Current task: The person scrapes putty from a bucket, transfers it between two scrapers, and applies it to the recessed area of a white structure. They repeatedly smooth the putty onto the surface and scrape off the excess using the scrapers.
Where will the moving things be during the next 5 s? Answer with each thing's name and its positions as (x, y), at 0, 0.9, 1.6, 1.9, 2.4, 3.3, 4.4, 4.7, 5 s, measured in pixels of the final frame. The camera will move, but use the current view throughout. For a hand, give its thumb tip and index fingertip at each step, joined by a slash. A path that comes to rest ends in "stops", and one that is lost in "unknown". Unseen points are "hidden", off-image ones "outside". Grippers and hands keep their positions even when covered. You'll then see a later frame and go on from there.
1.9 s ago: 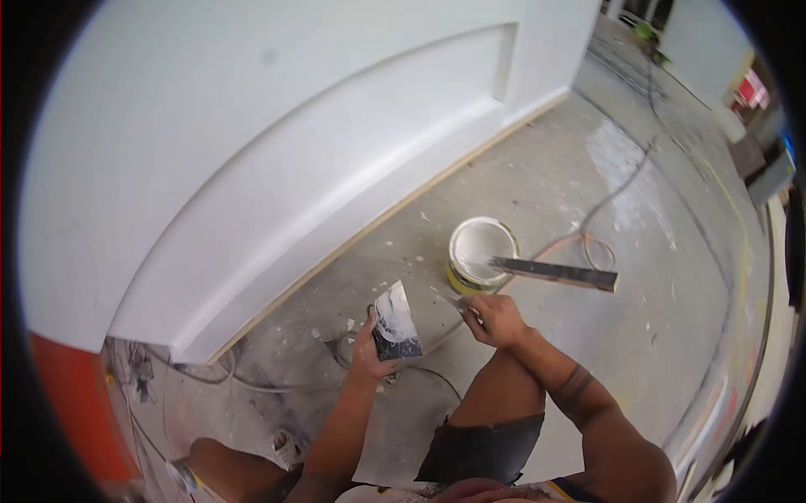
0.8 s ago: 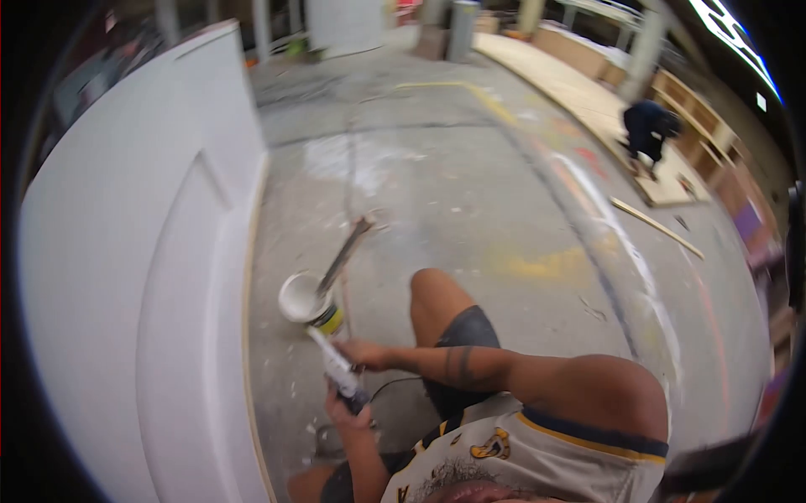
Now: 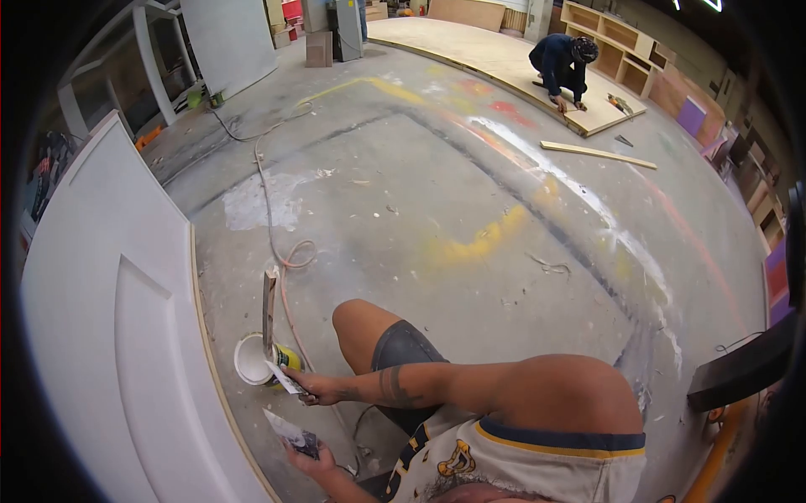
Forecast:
wide putty-covered metal scraper: (293, 434) (303, 433) (284, 443) (282, 441) (279, 438) (281, 456) (271, 467) (289, 445) (308, 443)
smaller metal scraper: (287, 380) (289, 409) (284, 386) (284, 378) (279, 392) (283, 430) (290, 449) (285, 429) (276, 424)
left hand: (287, 443)/(284, 431) (322, 444)/(289, 435) (304, 454)/(274, 452) (300, 448)/(270, 453) (270, 454)/(267, 438) (276, 474)/(281, 466) (269, 482)/(272, 474) (278, 461)/(283, 458) (288, 452)/(290, 448)
right hand: (282, 367)/(291, 390) (276, 397)/(289, 420) (281, 376)/(286, 385) (283, 381)/(284, 377) (280, 392)/(287, 380) (295, 437)/(279, 427) (283, 444)/(289, 440) (278, 434)/(285, 429) (270, 418)/(273, 409)

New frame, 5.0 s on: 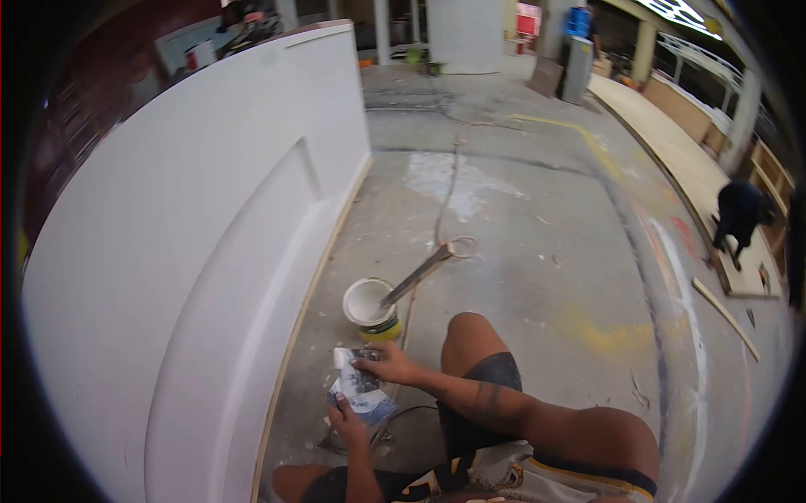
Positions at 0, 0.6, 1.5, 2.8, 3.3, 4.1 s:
wide putty-covered metal scraper: (365, 400) hidden hidden hidden (335, 371) (333, 371)
smaller metal scraper: (355, 367) (350, 396) (399, 355) hidden hidden hidden
right hand: (356, 360)/(362, 354) (368, 420)/(346, 418) (390, 378)/(384, 370) (392, 377)/(393, 373) (394, 380)/(395, 374) (394, 385)/(394, 380)

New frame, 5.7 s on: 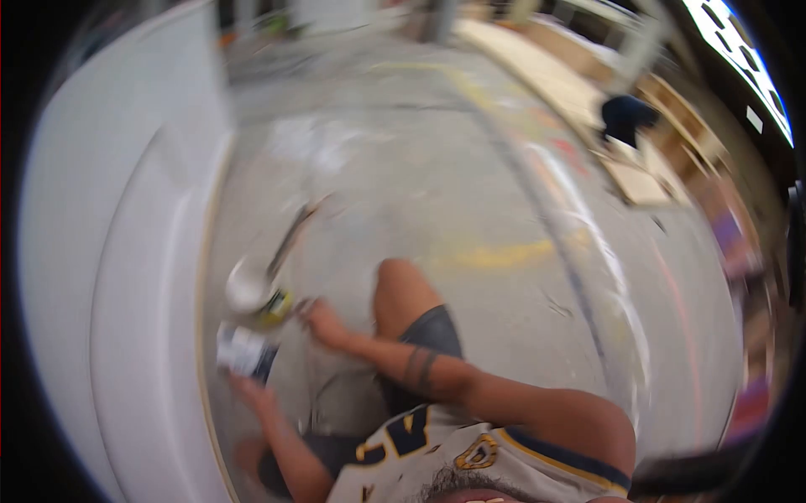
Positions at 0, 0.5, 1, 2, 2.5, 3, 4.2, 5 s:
wide putty-covered metal scraper: (244, 352) (240, 350) (260, 350) (235, 384) (259, 395) (239, 460) (236, 436) (236, 435)
smaller metal scraper: (292, 311) (272, 345) (268, 330) (288, 304) (216, 372) (219, 398) (232, 374) (232, 370)
left hand: (252, 367)/(230, 360) (223, 357)/(229, 349) (245, 351)/(246, 345) (217, 401)/(229, 387) (245, 414)/(252, 403) (229, 470)/(231, 455) (227, 452)/(227, 437) (226, 452)/(228, 435)
right hand: (308, 323)/(294, 314) (292, 359)/(263, 352) (285, 344)/(259, 333) (284, 293)/(285, 295) (222, 369)/(230, 385) (233, 401)/(217, 392) (226, 359)/(228, 368) (232, 351)/(230, 359)

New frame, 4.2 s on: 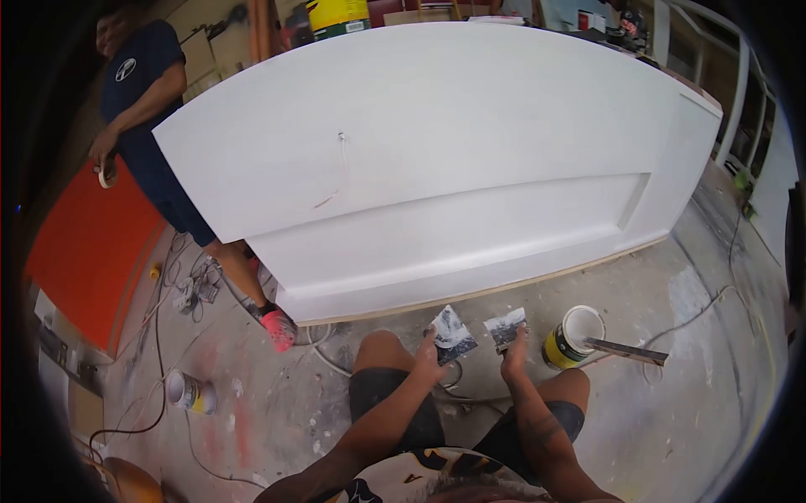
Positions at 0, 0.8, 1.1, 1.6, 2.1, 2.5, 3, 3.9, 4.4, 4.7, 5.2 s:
wide putty-covered metal scraper: (450, 336) (455, 337) (455, 337) (471, 340) (487, 348) (480, 347) (482, 348) (483, 334) (484, 338) (485, 339) (486, 344)
smaller metal scraper: (506, 329) (510, 329) (513, 328) (513, 331) (522, 366) (507, 372) (489, 379) (490, 351) hidden hidden hidden
left hand: (433, 326)/(446, 326) (436, 327)/(451, 329) (438, 324)/(454, 323) (457, 341)/(466, 332) (479, 335)/(476, 332) (468, 335)/(470, 337) (472, 335)/(475, 338) (473, 334)/(477, 339) (486, 344)/(488, 341) (483, 342)/(490, 344) (482, 344)/(489, 349)
right hand: (520, 323)/(510, 324) (528, 327)/(518, 326) (531, 329)/(522, 325) (520, 342)/(526, 332) (519, 377)/(521, 356) (501, 374)/(510, 355) (501, 375)/(501, 364) (486, 374)/(493, 353) (488, 369)/(495, 352) (488, 366)/(496, 355) (492, 364)/(498, 349)

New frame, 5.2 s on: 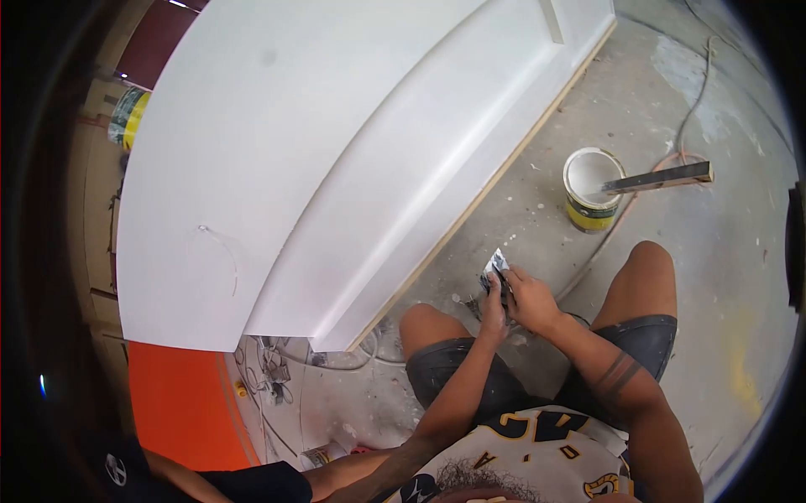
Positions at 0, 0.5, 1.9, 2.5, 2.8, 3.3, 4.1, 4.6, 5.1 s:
wide putty-covered metal scraper: (496, 270) (493, 272) (455, 299) (459, 296) (458, 305) (443, 324) (427, 313) (447, 275) (498, 272)
smaller metal scraper: hidden hidden (463, 295) (467, 293) (460, 312) (463, 244) (464, 241) (498, 256) (549, 248)
left hand: (489, 276)/(505, 270) (489, 274)/(500, 269) (445, 308)/(458, 296) (452, 308)/(460, 291) (443, 301)/(460, 288) (407, 310)/(434, 295) (406, 302)/(421, 295) (418, 270)/(430, 272) (470, 248)/(480, 256)
right hand: (510, 293)/(506, 274) (502, 284)/(500, 276) (461, 301)/(461, 296) (463, 298)/(464, 291) (455, 313)/(454, 306) (468, 231)/(469, 240) (459, 245)/(461, 261) (493, 257)/(502, 257) (546, 238)/(552, 249)

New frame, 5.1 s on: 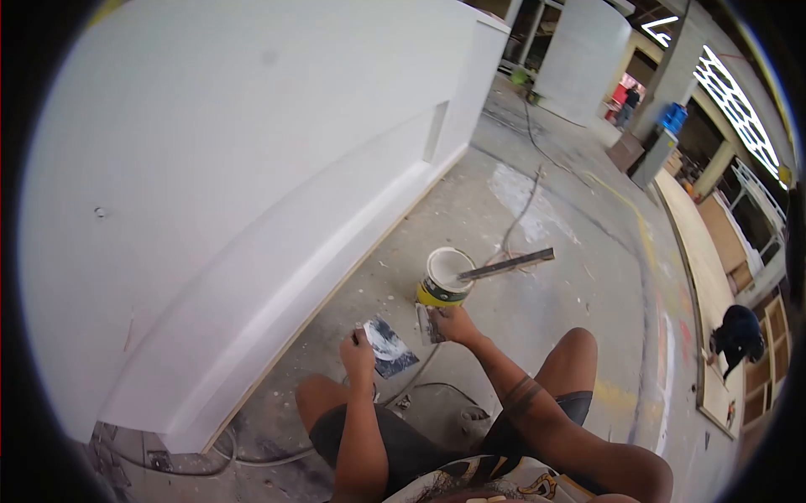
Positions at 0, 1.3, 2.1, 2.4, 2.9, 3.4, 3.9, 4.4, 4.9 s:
wide putty-covered metal scraper: (388, 348) (400, 303) (395, 354) (397, 332) (384, 330) (388, 312) (418, 296) (438, 278) (464, 244)
smaller metal scraper: (431, 323) (436, 336) (421, 302) (411, 310) (412, 326) (418, 318) (439, 314) (458, 299) (477, 272)
left hand: (360, 328)/(365, 337) (369, 282)/(369, 287) (365, 333)/(374, 340) (361, 318)/(373, 323) (353, 350)/(359, 345) (360, 349)/(369, 344) (370, 332)/(383, 332) (379, 296)/(377, 295) (408, 267)/(408, 259)
right hand: (429, 315)/(432, 325) (435, 334)/(434, 333) (424, 292)/(426, 295) (411, 296)/(415, 304) (410, 320)/(403, 324) (412, 311)/(413, 314) (440, 299)/(440, 301) (457, 287)/(457, 291) (484, 261)/(481, 260)

